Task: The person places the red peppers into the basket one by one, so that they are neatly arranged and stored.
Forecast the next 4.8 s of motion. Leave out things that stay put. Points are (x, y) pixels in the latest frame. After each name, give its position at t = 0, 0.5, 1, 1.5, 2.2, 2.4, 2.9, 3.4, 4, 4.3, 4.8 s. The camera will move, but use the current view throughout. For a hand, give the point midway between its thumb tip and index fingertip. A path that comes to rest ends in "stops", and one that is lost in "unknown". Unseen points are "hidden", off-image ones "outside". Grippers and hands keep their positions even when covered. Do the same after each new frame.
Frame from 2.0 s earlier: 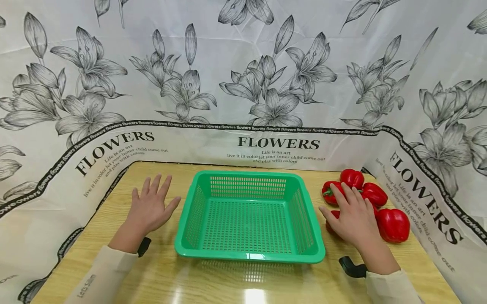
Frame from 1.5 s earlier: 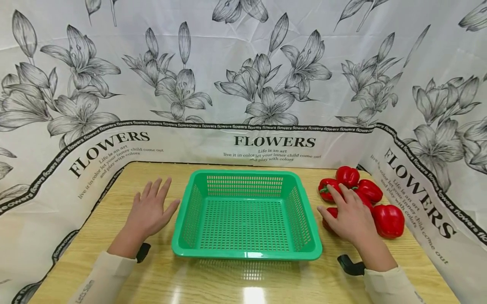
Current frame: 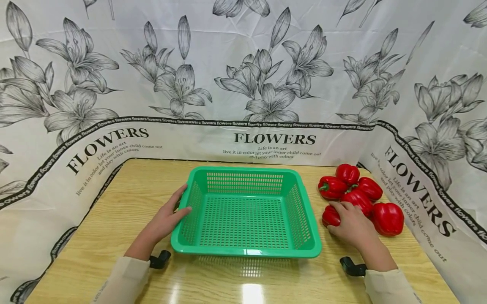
red bell pepper: (333, 216) (332, 217) (330, 212) (330, 205) (319, 194) (308, 191) (286, 189) (271, 188) (252, 189) (245, 189) (233, 187)
right hand: (335, 214) (335, 215) (333, 209) (333, 201) (321, 189) (310, 186) (289, 185) (274, 184) (255, 186) (248, 186) (237, 185)

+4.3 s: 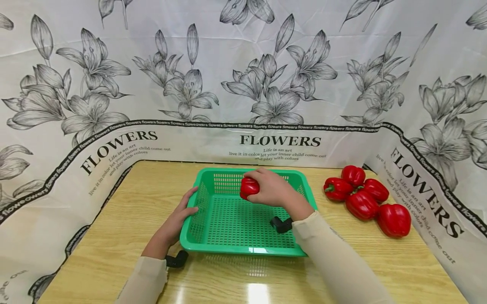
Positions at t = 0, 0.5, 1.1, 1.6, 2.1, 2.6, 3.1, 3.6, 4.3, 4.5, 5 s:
red bell pepper: (250, 188) (240, 187) (227, 190) (222, 193) (220, 197) (218, 198) (219, 201) stops
right hand: (254, 186) (243, 185) (231, 188) (226, 191) (224, 197) (222, 197) (221, 197) (226, 194) (246, 186) (251, 183) (266, 176)

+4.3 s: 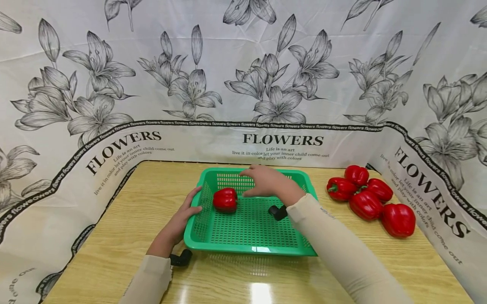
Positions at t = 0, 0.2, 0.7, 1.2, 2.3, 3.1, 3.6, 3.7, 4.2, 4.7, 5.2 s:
red bell pepper: (366, 204) (366, 204) (366, 204) (366, 204) (366, 204) (366, 204) (366, 204) (366, 204) (362, 206) (362, 207) (358, 211)
right hand: (249, 185) (253, 183) (269, 176) (284, 172) (326, 171) (351, 186) (362, 199) (364, 202) (368, 207) (364, 206) (358, 204)

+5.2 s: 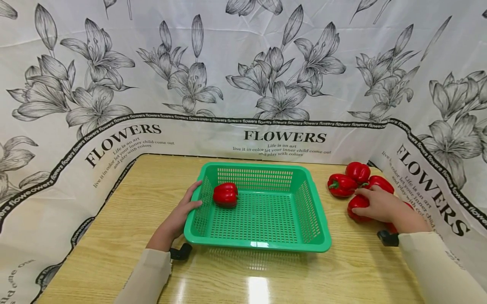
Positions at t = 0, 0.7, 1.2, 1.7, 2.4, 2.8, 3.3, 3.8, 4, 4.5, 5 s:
red bell pepper: (361, 209) (353, 208) (344, 199) (336, 195) (320, 191) (307, 192) (294, 196) (282, 197) (276, 198) (268, 204) (258, 209)
right hand: (359, 202) (351, 199) (343, 191) (337, 186) (321, 182) (309, 182) (296, 186) (284, 188) (279, 190) (270, 195) (260, 200)

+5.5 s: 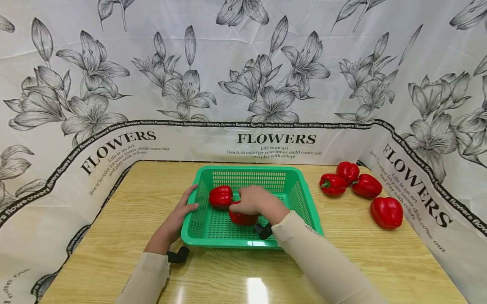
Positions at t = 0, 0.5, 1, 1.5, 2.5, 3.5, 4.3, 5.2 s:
red bell pepper: (243, 214) (238, 216) (233, 219) (229, 223) (222, 229) (221, 226) (220, 221) (220, 221)
right hand: (244, 202) (239, 207) (234, 212) (231, 215) (224, 222) (224, 223) (234, 211) (259, 193)

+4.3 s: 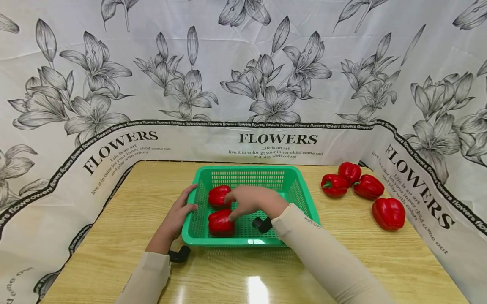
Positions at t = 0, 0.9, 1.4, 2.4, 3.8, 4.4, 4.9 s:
right hand: (235, 211) (260, 193) (280, 184) (320, 178) (331, 179) (334, 183) (333, 178)

